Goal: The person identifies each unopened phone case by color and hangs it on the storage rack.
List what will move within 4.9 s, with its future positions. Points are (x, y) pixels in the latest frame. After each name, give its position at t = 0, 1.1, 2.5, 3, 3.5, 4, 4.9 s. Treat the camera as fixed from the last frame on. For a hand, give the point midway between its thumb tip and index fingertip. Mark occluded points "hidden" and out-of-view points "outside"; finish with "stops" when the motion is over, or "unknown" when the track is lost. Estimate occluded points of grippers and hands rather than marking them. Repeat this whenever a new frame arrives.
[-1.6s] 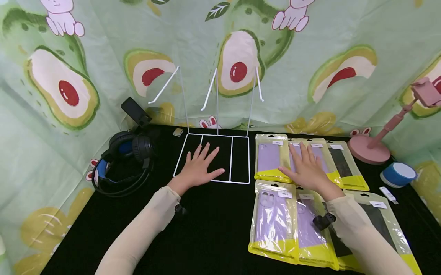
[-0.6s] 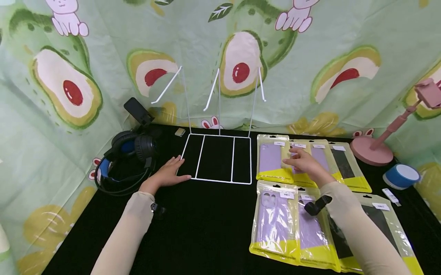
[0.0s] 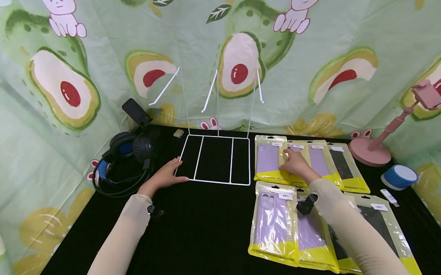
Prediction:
purple phone case in yellow pouch: (271, 159) (268, 159) (249, 164) (187, 155) (169, 137) (182, 107) (184, 100)
right hand: (281, 158) (279, 158) (266, 163) (213, 156) (194, 139) (198, 113) (239, 137)

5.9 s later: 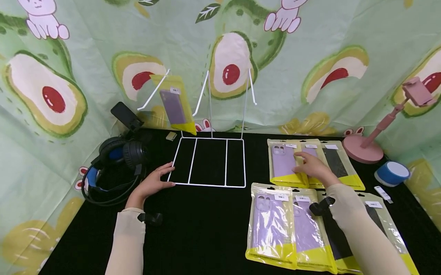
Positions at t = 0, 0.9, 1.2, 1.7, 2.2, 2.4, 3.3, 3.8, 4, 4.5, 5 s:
purple phone case in yellow pouch: (287, 162) (276, 153) (230, 175) (157, 158) (154, 143) (161, 128) (170, 109) stops
right hand: (293, 160) (286, 153) (248, 168) (191, 152) (183, 140) (186, 129) (217, 136) (272, 150) (297, 151) (320, 157) (321, 159)

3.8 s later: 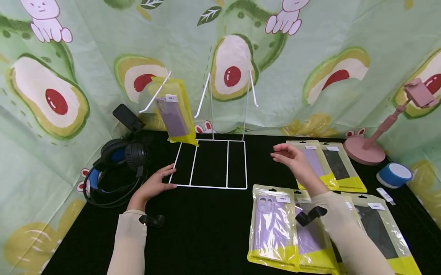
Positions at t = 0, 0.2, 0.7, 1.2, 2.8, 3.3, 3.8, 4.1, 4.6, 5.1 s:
purple phone case in yellow pouch: (313, 163) (313, 163) (313, 163) (312, 164) (191, 155) (158, 146) (170, 125) (169, 124) (169, 118) (169, 118)
right hand: (273, 151) (298, 152) (321, 159) (323, 161) (224, 153) (182, 143) (190, 126) (195, 130) (242, 145) (311, 154)

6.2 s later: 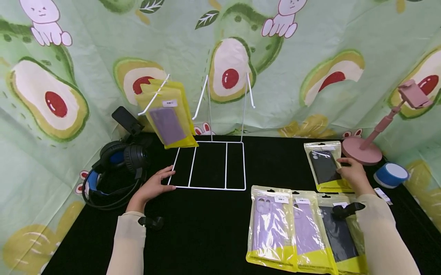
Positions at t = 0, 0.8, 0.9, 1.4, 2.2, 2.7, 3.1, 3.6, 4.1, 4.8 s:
black phone case in yellow pouch: (327, 166) (303, 137) (299, 137) (265, 149) (255, 132) (252, 115) (247, 106) stops
right hand: (336, 164) (317, 137) (314, 139) (283, 147) (270, 131) (265, 116) (273, 124) (298, 149) (298, 182) (283, 212)

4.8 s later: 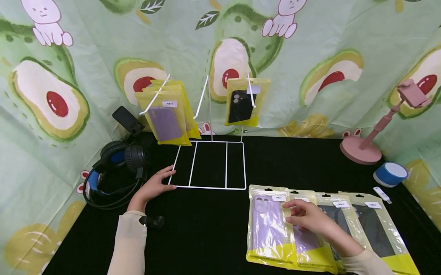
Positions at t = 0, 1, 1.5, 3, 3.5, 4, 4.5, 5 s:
purple phone case in yellow pouch: (270, 225) (262, 224) (260, 223) (197, 182) (154, 161) (158, 146) (164, 130) (166, 121)
right hand: (283, 211) (273, 217) (264, 214) (210, 176) (171, 159) (170, 141) (179, 133) (218, 161)

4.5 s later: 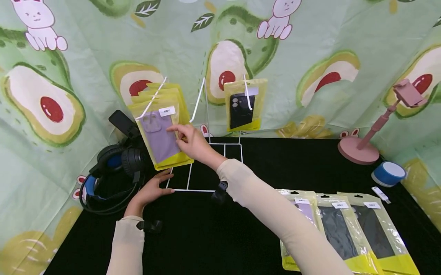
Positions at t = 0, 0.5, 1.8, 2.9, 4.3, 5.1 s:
purple phone case in yellow pouch: (161, 134) (162, 124) (162, 124) (162, 124) hidden hidden
purple phone case in yellow pouch: (299, 230) (299, 230) (302, 229) (262, 210) (155, 149) (162, 134)
right hand: (176, 136) (215, 164) (310, 216) (267, 196) (166, 140) (206, 158)

